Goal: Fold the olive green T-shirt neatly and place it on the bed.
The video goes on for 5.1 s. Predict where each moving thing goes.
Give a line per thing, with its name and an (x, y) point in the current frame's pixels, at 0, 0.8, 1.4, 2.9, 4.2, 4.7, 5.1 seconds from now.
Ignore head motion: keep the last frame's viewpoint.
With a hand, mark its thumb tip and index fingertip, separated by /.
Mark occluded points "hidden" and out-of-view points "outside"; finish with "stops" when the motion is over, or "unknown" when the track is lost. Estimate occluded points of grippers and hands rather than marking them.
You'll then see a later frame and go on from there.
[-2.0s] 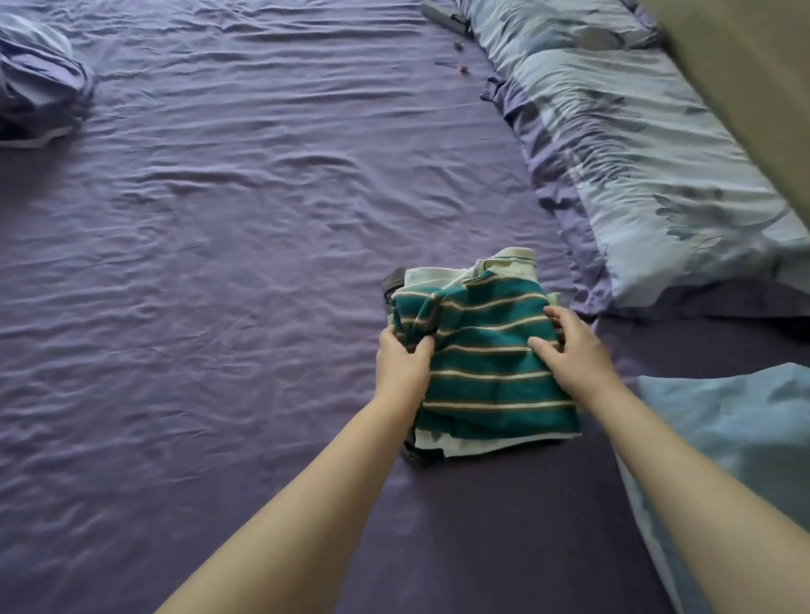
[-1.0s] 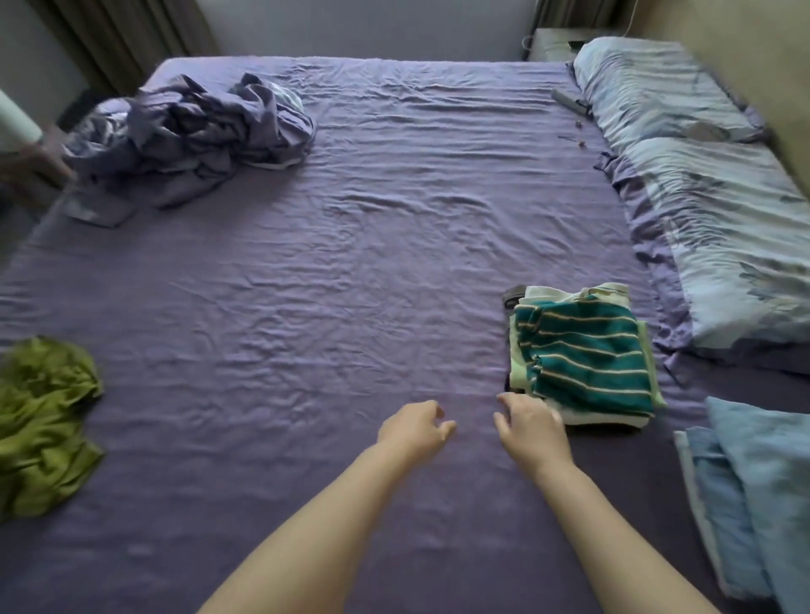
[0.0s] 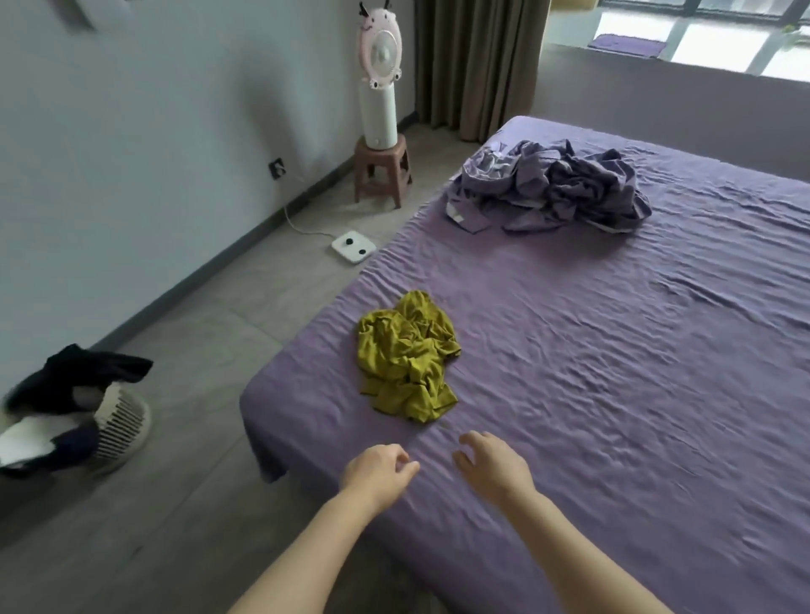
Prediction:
olive green T-shirt: (408, 357) (406, 357) (420, 357) (618, 300) (625, 268) (633, 324) (603, 315)
left hand: (418, 458)/(407, 455) (380, 336)/(378, 341) (417, 295)/(410, 298) (712, 163)/(742, 148) (687, 142)/(699, 139) (739, 148)/(736, 168) (717, 136)/(714, 158)
right hand: (454, 444)/(458, 433) (409, 349)/(422, 355) (468, 312)/(466, 311) (754, 197)/(750, 197) (796, 36)/(764, 38) (726, 191)/(741, 169) (728, 207)/(728, 184)

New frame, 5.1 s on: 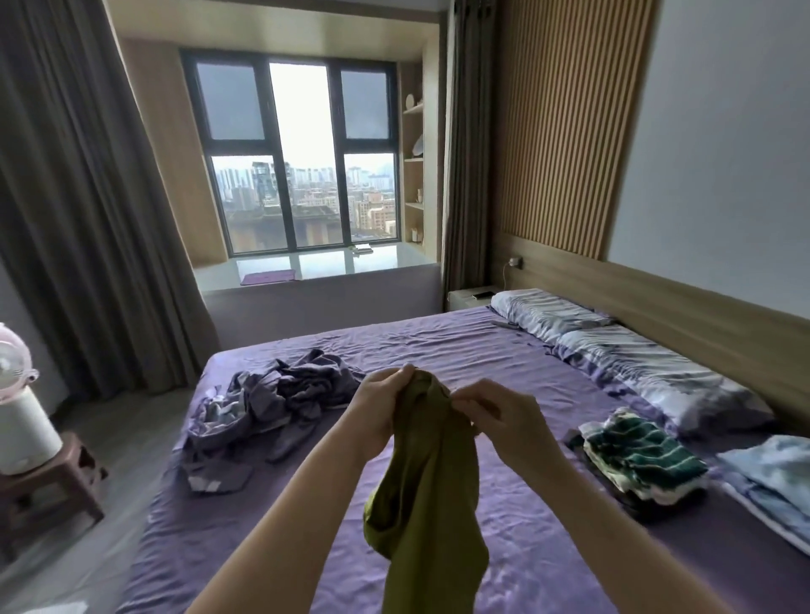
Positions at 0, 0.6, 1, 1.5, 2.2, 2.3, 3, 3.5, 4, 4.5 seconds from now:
olive green T-shirt: (430, 500) (470, 484) (554, 465) (609, 479) (645, 459) (638, 456) (593, 448) (617, 445) (610, 458) (602, 469)
left hand: (415, 367)/(425, 381) (420, 480)/(428, 456) (457, 422)/(467, 437) (508, 396)/(501, 386) (549, 385)/(567, 377) (532, 375)/(547, 367) (550, 333)/(566, 335) (572, 293)/(536, 329) (506, 400)/(509, 387) (491, 373)/(503, 377)
right hand: (454, 404)/(448, 396) (474, 309)/(466, 311) (575, 302)/(568, 303) (654, 371)/(637, 360) (659, 294)/(646, 308) (667, 289)/(652, 303) (594, 323)/(580, 308) (585, 340)/(574, 337) (616, 337)/(610, 342) (634, 346)/(624, 350)

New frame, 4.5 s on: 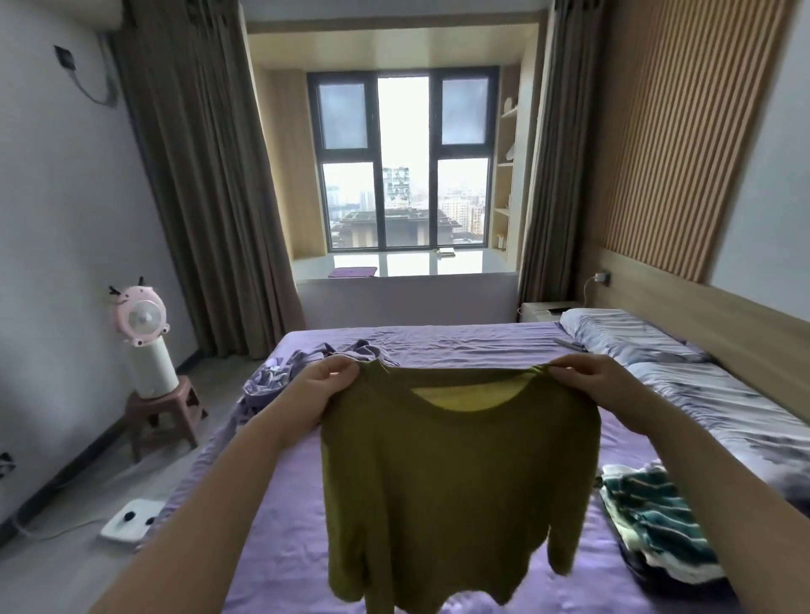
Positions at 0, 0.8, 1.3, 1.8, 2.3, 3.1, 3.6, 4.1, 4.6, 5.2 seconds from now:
olive green T-shirt: (456, 481) (396, 605) outside (419, 595) (405, 574) (393, 567) (385, 567) (376, 572) (363, 560) (389, 573)
left hand: (362, 366)/(371, 371) (295, 413)/(301, 424) (337, 527)/(339, 529) (353, 503)/(354, 511) (348, 498)/(358, 496) (353, 525)/(348, 527) (320, 554)/(320, 561) (289, 555)/(285, 545) (267, 552)/(258, 548) (310, 576)/(308, 574)
right hand: (546, 369)/(537, 371) (513, 429)/(549, 476) (479, 531)/(486, 538) (460, 502)/(470, 511) (447, 498)/(448, 503) (363, 514)/(359, 501) (372, 492)/(372, 491) (347, 512)/(341, 503) (337, 501)/(341, 498) (322, 592)/(326, 579)

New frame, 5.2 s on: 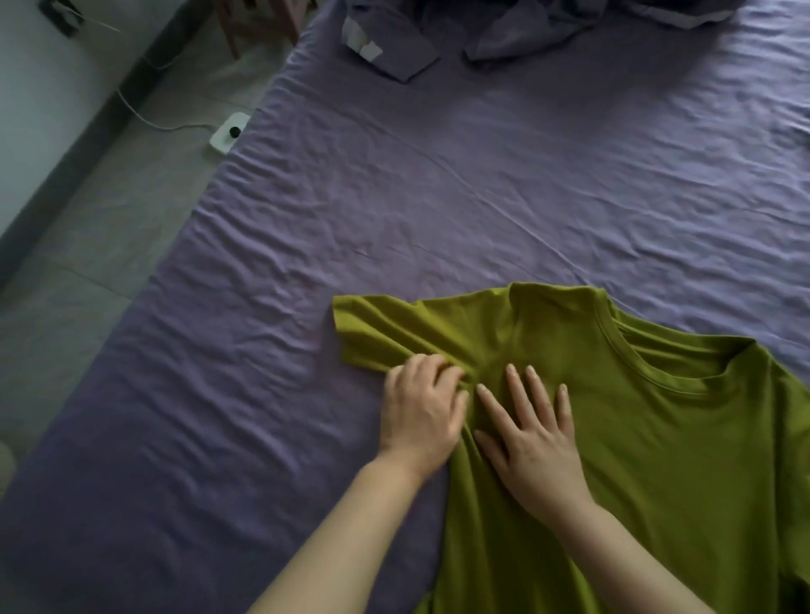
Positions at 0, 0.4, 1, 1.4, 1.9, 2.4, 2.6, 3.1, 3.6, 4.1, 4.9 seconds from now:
olive green T-shirt: (620, 462) (637, 524) outside outside outside outside outside outside (641, 610) (675, 531) (705, 544)
left hand: (462, 395)/(455, 378) (437, 481)/(427, 424) outside outside outside outside outside outside outside/(760, 592) outside outside
right hand: (478, 426)/(483, 391) (497, 482)/(503, 436) outside outside outside outside outside outside outside outside outside

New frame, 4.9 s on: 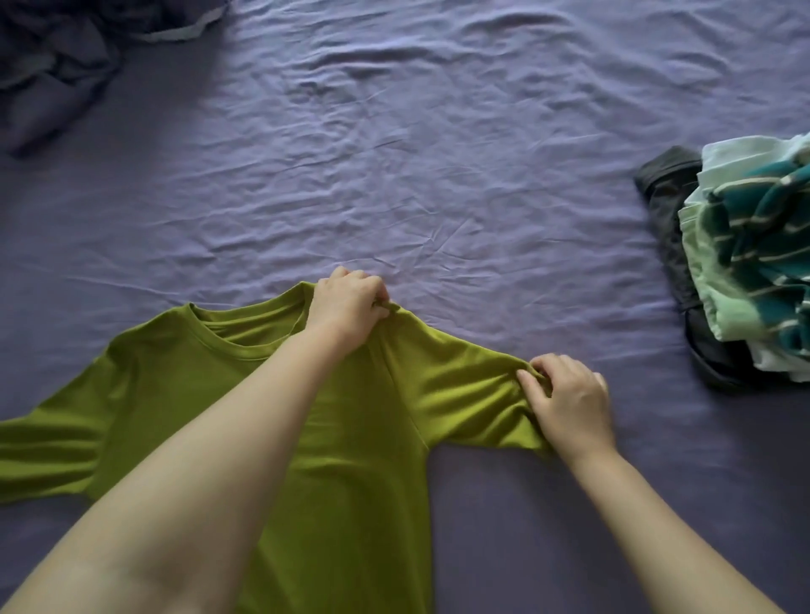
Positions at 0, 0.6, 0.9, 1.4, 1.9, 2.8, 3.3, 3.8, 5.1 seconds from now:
olive green T-shirt: (304, 475) (260, 464) (252, 476) (245, 488) (278, 454) (225, 478) (247, 470) (250, 494) (160, 514)
left hand: (390, 302)/(387, 288) (422, 371)/(408, 331) (416, 430)/(388, 373) (357, 451)/(339, 394) (383, 347)/(351, 273) (308, 369)/(306, 388) (279, 428)/(276, 389) (248, 440)/(219, 381) (56, 444)/(86, 420)
right hand: (519, 369)/(531, 369) (503, 410)/(550, 360) (538, 386)/(559, 338) (429, 429)/(447, 416) (498, 380)/(527, 334) (421, 433)/(437, 400) (395, 456)/(407, 411) (315, 434)/(343, 362) (74, 413)/(95, 421)

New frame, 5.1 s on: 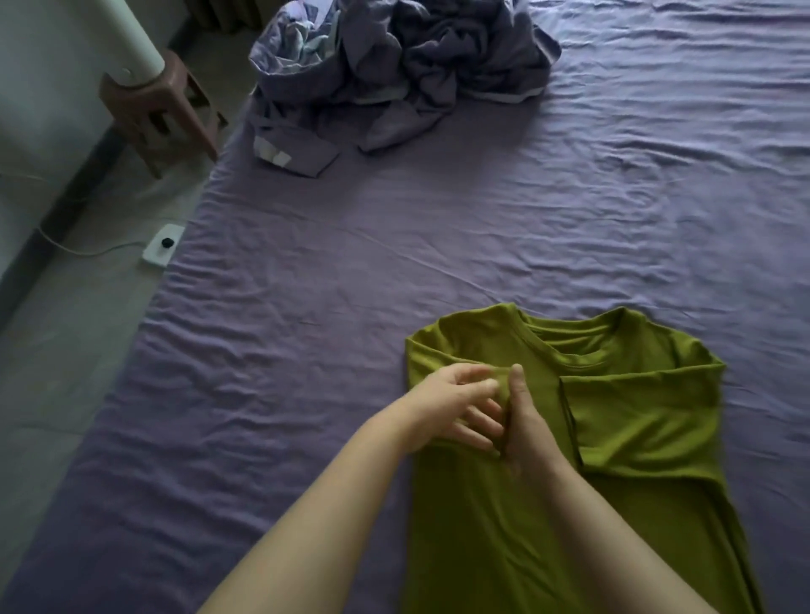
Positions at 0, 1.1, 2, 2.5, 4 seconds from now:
olive green T-shirt: (570, 475) (567, 508) (584, 611) outside (586, 454)
left hand: (493, 386)/(496, 374) (536, 533)/(537, 479) outside outside (490, 362)/(492, 358)
right hand: (503, 366)/(466, 378) (574, 570)/(573, 512) outside outside (678, 375)/(673, 371)

